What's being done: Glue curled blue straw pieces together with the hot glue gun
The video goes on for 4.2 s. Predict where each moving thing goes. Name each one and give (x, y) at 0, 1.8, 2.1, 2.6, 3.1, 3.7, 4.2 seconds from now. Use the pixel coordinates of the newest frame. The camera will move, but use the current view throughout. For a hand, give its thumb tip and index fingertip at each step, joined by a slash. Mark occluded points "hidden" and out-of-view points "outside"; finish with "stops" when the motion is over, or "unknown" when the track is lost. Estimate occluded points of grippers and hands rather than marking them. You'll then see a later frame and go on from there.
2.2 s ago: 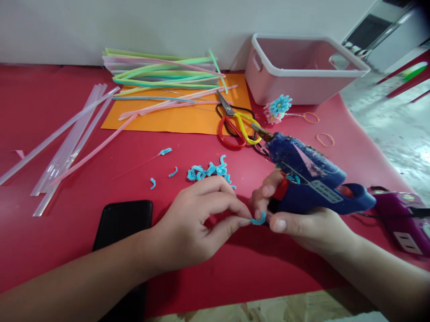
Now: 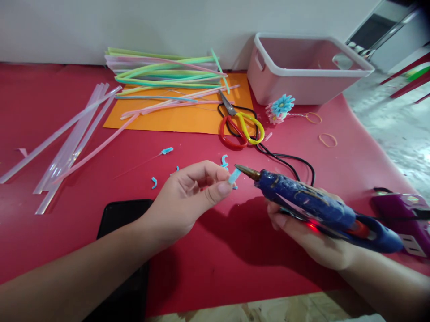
blue hot glue gun: (317, 211) hidden (310, 217) (307, 220) (304, 223) (321, 215) (319, 211)
left hand: (239, 184)/(226, 192) (233, 183)/(221, 193) (233, 183)/(223, 193) (232, 183)/(224, 193) (230, 183)/(224, 192) (237, 183)/(225, 186) (240, 185)/(225, 188)

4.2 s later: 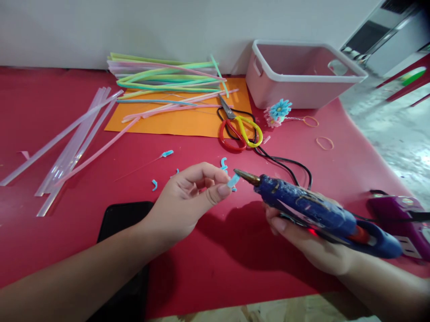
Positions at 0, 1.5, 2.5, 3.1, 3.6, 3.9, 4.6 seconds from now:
blue hot glue gun: (316, 213) (298, 230) (296, 230) (302, 183) (298, 187) (294, 183) (284, 182)
curled blue straw piece: (233, 181) (230, 177) (232, 178) (201, 146) (157, 173) stops
left hand: (238, 188)/(225, 191) (229, 187)/(221, 194) (228, 188)/(221, 196) (193, 156)/(192, 158) (147, 169)/(157, 168) (146, 161)/(152, 159) (168, 150)/(165, 153)
right hand: (270, 216)/(284, 227) (270, 219)/(273, 218) (270, 218)/(275, 221) (269, 188)/(279, 196) (271, 189)/(280, 195) (271, 190)/(279, 194) (265, 192)/(273, 190)

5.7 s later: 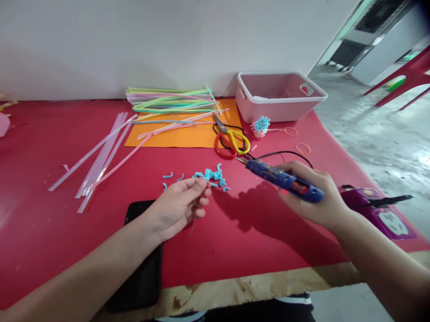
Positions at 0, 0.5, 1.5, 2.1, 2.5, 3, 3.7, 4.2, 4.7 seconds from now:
blue hot glue gun: (279, 178) (265, 206) hidden (277, 215) (278, 214) (274, 209) stops
thin wire stem with blue straw tip: (208, 176) (208, 176) (216, 187) (216, 189) (217, 190) (214, 185) stops
left hand: (210, 181)/(207, 188) (212, 184)/(207, 187) (222, 200)/(210, 200) (223, 200)/(210, 202) (224, 202)/(209, 203) (222, 192)/(206, 198) (222, 193)/(211, 195) (219, 190)/(212, 191) (214, 189)/(208, 193)
right hand: (280, 188)/(273, 178) (254, 202)/(252, 198) unknown

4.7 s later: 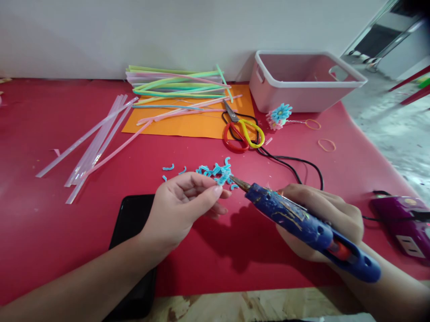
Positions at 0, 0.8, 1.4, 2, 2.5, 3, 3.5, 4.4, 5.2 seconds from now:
blue hot glue gun: (301, 223) (298, 226) (299, 222) (305, 228) (303, 237) (272, 186) (275, 198) stops
thin wire stem with blue straw tip: (223, 179) (226, 186) (226, 184) (227, 186) (227, 186) (228, 187) (228, 200) (204, 170) (233, 200)
curled blue straw piece: hidden hidden hidden hidden hidden hidden hidden (224, 165) (251, 200)
left hand: (223, 188)/(215, 191) (231, 195)/(222, 196) (229, 192)/(218, 195) (232, 194)/(222, 197) (228, 196)/(217, 203) (230, 198)/(217, 200) (231, 211)/(219, 211) (210, 181)/(199, 188) (236, 206)/(220, 208)
right hand: (280, 212)/(278, 209) (278, 213)/(275, 213) (279, 210)/(276, 211) (281, 213)/(277, 214) (280, 218)/(275, 221) (299, 195)/(281, 179) (226, 162)/(223, 165) (229, 167)/(221, 166) (254, 202)/(263, 202)

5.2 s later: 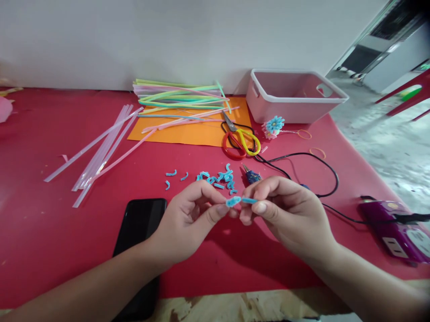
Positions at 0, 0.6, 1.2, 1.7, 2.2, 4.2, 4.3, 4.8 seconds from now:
blue hot glue gun: (256, 179) (256, 179) (256, 179) (256, 179) (256, 179) (256, 179) (279, 196) (329, 185)
thin wire stem with blue straw tip: (233, 202) (243, 209) (243, 207) (244, 210) (243, 216) (164, 150) (165, 158) (166, 157)
curled blue straw piece: (249, 201) (255, 211) (253, 206) (251, 209) (252, 214) (216, 164) stops
left hand: (236, 206)/(222, 209) (235, 215)/(231, 218) (232, 214)/(230, 216) (236, 211)/(232, 210) (234, 214)/(232, 214) (159, 150)/(159, 154) (160, 155)/(159, 160) (163, 157)/(163, 153)
right hand: (251, 203)/(260, 203) (258, 214)/(265, 215) (251, 210)/(260, 210) (251, 212)/(255, 215) (251, 217)/(256, 219) unknown

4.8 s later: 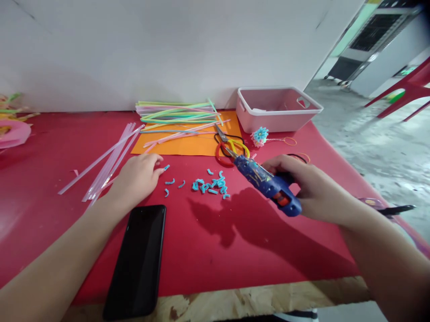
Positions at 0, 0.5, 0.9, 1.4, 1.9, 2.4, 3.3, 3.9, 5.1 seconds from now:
blue hot glue gun: (265, 182) (272, 178) (289, 172) (293, 171) (277, 172) (262, 171) (269, 166) (265, 167) (250, 190)
curled blue straw piece: (210, 173) (210, 173) (211, 171) (213, 170) (240, 199) (238, 200) (235, 200) (238, 199) (223, 183)
left hand: (163, 168)/(163, 164) (176, 167)/(177, 164) (207, 172)/(209, 175) (212, 171)/(213, 172) (231, 202)/(230, 199) (229, 207)/(232, 201) (237, 203)/(230, 203) (239, 205)/(236, 204) (228, 185)/(223, 197)
right hand: (275, 193)/(264, 178) (261, 192)/(262, 184) (266, 190)/(267, 186) (265, 189)/(265, 182) (243, 199)/(251, 194) (240, 202)/(247, 199) (243, 193)/(255, 190) (242, 197)/(257, 190) (257, 212)/(256, 208)

